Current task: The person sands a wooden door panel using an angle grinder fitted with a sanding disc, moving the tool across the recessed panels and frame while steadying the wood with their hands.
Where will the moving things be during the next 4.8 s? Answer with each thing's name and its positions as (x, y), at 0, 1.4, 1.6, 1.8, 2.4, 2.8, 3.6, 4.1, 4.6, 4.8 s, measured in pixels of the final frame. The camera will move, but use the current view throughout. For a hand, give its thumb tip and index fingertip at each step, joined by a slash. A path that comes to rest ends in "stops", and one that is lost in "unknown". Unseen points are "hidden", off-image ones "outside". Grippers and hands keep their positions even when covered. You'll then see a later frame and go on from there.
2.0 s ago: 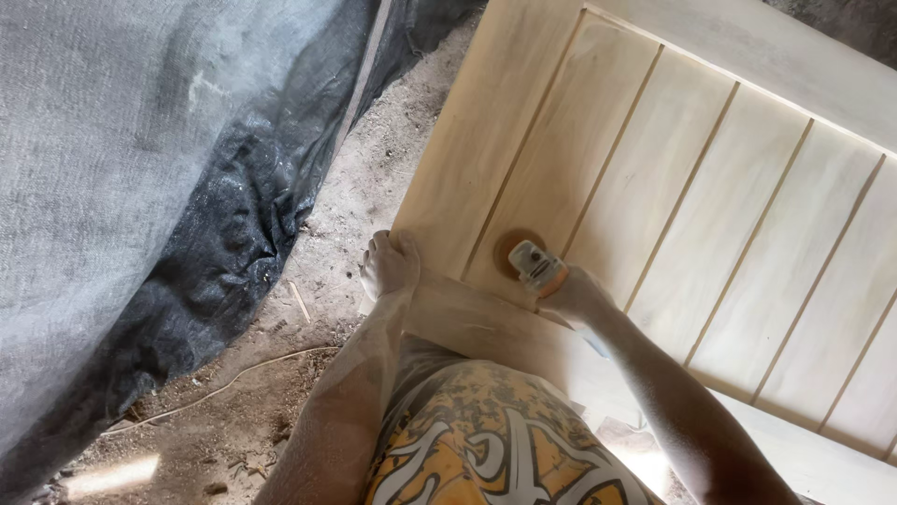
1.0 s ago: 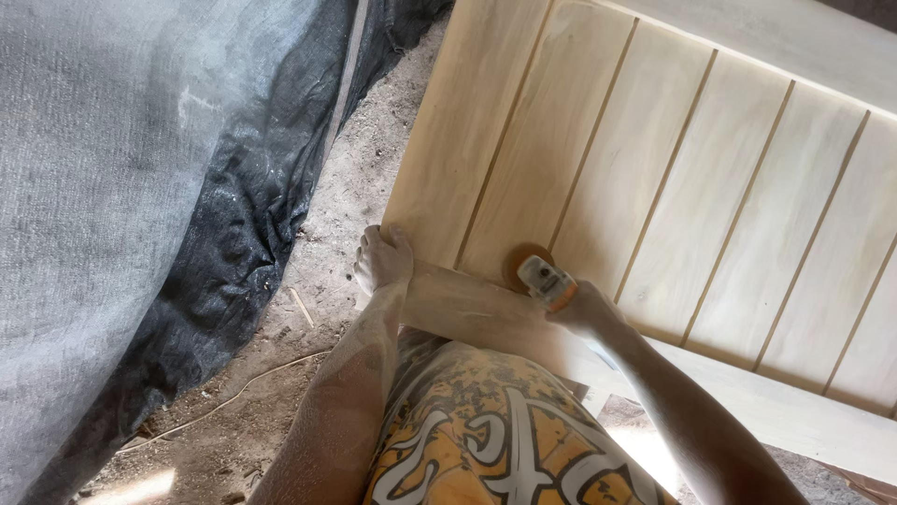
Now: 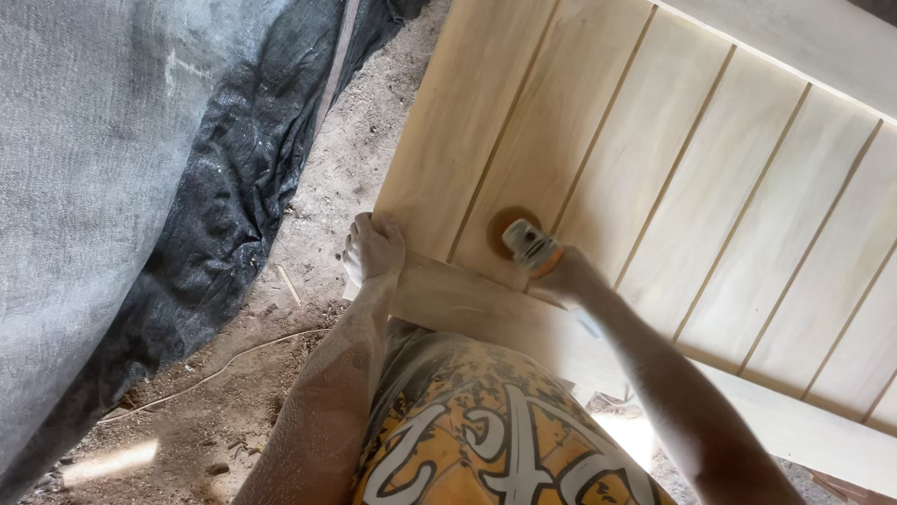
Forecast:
angle grinder with sanding disc: (541, 255) (556, 262) (616, 312) (632, 389) (461, 364) (384, 320) (402, 222) (529, 61) (534, 101) (509, 149)
left hand: (387, 215)/(371, 222) (386, 217)/(369, 222) (387, 218)/(369, 223) (388, 219)/(373, 221) (208, 245)/(215, 242) (109, 156)/(114, 162) outside outside outside outside
right hand: (529, 284)/(537, 266) (534, 287)/(549, 277) (586, 331)/(604, 319) (601, 397)/(613, 389) (435, 362)/(465, 343) (360, 309)/(388, 302) (387, 198)/(400, 216) (531, 26)/(538, 53) (525, 71)/(519, 97) (501, 119)/(495, 145)

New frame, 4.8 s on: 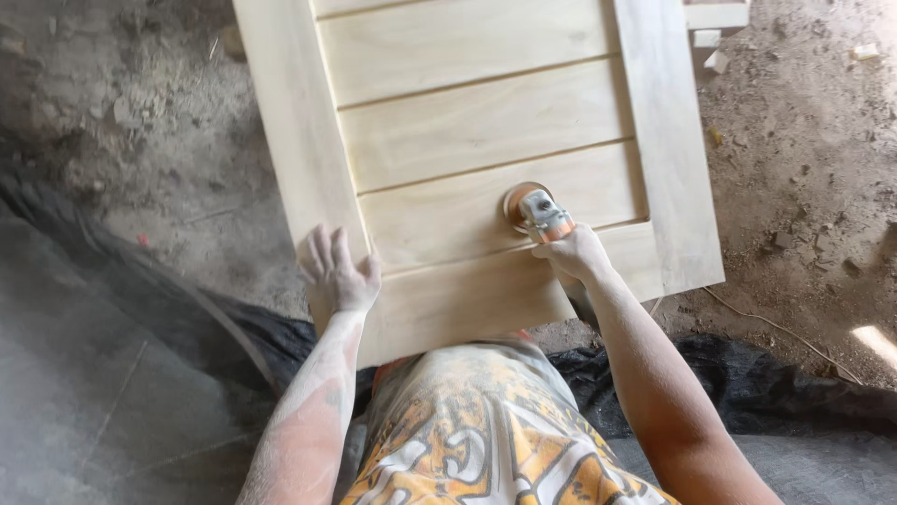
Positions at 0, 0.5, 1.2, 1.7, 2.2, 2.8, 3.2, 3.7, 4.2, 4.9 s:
angle grinder with sanding disc: (552, 230) (635, 188) (430, 216) (366, 213) (382, 268) (447, 265) (421, 270) (446, 267) (592, 239) (610, 192)
left hand: (373, 256)/(342, 230) (375, 254)/(343, 225) (310, 188)/(284, 162) (308, 179)/(282, 150) stops
right hand: (538, 252)/(552, 242) (614, 205)/(628, 203) (405, 232)/(426, 231) (336, 218)/(361, 226) (351, 272)/(373, 274) (421, 275)/(444, 275) (395, 284)/(415, 280) (425, 288)/(448, 279) (569, 253)/(585, 250) (586, 210)/(603, 212)

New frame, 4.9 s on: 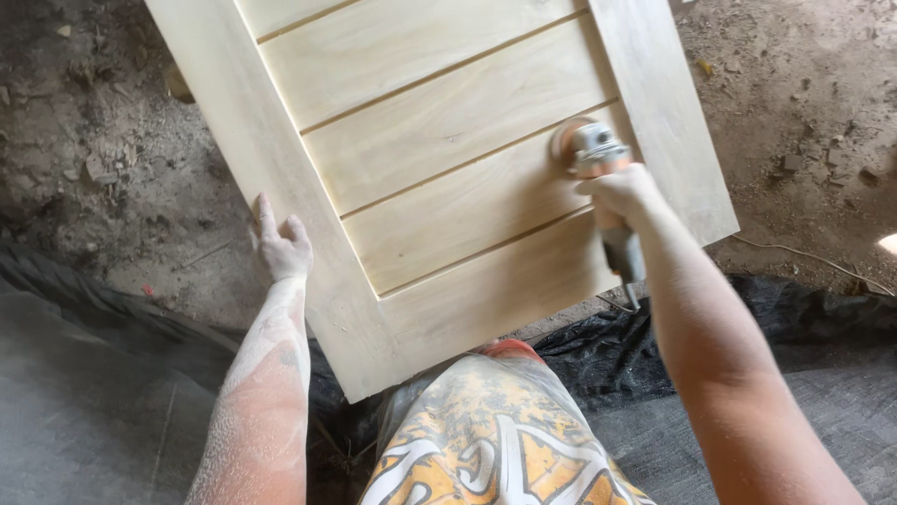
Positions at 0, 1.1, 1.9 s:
angle grinder with sanding disc: (603, 168) (553, 177) (419, 400)
left hand: (291, 219)/(259, 196) (282, 217)/(252, 192) (295, 271)/(263, 230)
right hand: (581, 192)/(599, 189) (532, 200)/(547, 191) (398, 430)/(410, 410)

